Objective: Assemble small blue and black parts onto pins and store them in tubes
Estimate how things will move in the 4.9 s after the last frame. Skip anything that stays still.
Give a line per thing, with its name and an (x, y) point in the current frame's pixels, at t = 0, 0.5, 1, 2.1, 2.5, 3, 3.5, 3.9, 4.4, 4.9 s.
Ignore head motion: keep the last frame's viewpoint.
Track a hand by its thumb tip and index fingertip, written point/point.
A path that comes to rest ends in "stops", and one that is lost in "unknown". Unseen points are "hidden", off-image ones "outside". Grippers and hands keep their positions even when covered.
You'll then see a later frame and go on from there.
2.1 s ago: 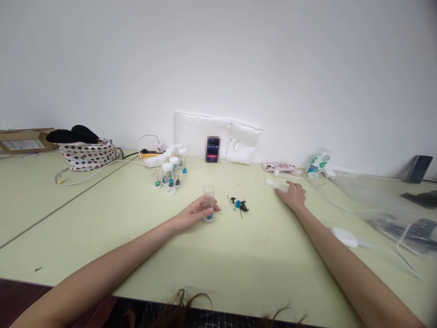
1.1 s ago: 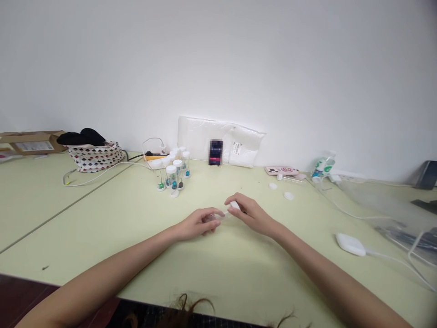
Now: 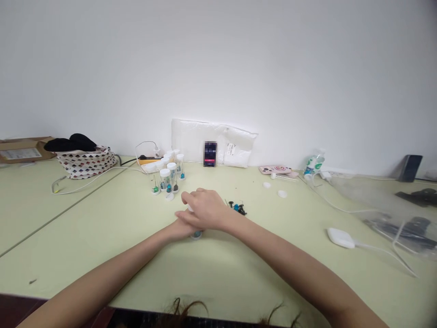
clear plastic tube: (182, 220) (163, 216) (153, 189) (156, 185) stops
white tube cap: (182, 202) (159, 199) (148, 174) (153, 171) stops
small blue part: (237, 207) (237, 207) (236, 207) (222, 212) (220, 209) (206, 192) (207, 197) (210, 201) (211, 204) (213, 207)
bunch of black parts and pins: (242, 210) (242, 210) (237, 209) (226, 216) (229, 210) (223, 211) (228, 212) stops
right hand: (183, 210)/(185, 205) (260, 184)/(259, 184) (232, 210)/(230, 198) (228, 212)/(224, 206) (228, 212)/(224, 206) (221, 214)/(219, 207) (217, 215)/(218, 214) (217, 214)/(218, 215) (229, 200)/(225, 203) (229, 198)/(226, 201)

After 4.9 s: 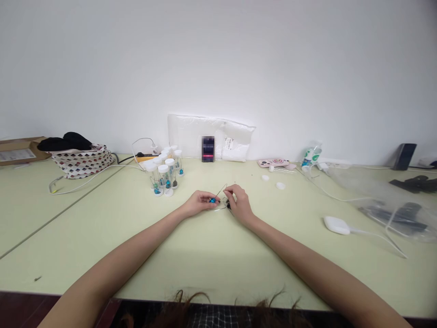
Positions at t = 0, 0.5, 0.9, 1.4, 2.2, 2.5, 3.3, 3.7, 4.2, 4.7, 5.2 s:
thin dark metal pin: (221, 190) (219, 192) (210, 183) stops
small silver pin: (220, 209) (220, 209) (220, 209) (220, 209) (220, 209) (220, 209) (220, 209) hidden hidden hidden (234, 198)
left hand: (217, 206)/(221, 201) (217, 200)/(221, 200) (211, 189)/(213, 194) stops
right hand: (228, 192)/(225, 194) (225, 194)/(221, 196) (246, 186)/(243, 177) (243, 181)/(242, 175) (231, 194)/(225, 186) (232, 198)/(223, 193) (229, 205)/(222, 198) (225, 207)/(221, 201) (230, 209)/(226, 205) (232, 208)/(232, 210) (241, 196)/(241, 199)

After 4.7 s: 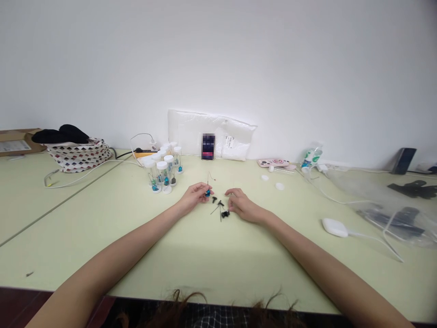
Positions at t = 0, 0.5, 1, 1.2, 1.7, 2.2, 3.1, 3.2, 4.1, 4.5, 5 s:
small silver pin: hidden (233, 197) (233, 198) (232, 199) hidden hidden hidden hidden hidden (230, 198) (218, 197)
left hand: (209, 187)/(212, 189) (209, 187)/(212, 189) (209, 187)/(211, 189) (209, 187)/(212, 189) (209, 187)/(212, 189) (209, 187)/(212, 189) (209, 187)/(212, 189) (209, 187)/(212, 189) (208, 186)/(211, 187) (212, 194)/(214, 188) (214, 201)/(213, 196)
right hand: (231, 208)/(231, 209) (241, 196)/(240, 198) (238, 199)/(231, 197) (236, 199)/(230, 198) (236, 199)/(230, 199) (237, 199)/(230, 199) (237, 200)/(230, 199) (237, 200)/(230, 200) (239, 201)/(234, 203) (234, 198)/(229, 197) (223, 199)/(218, 197)

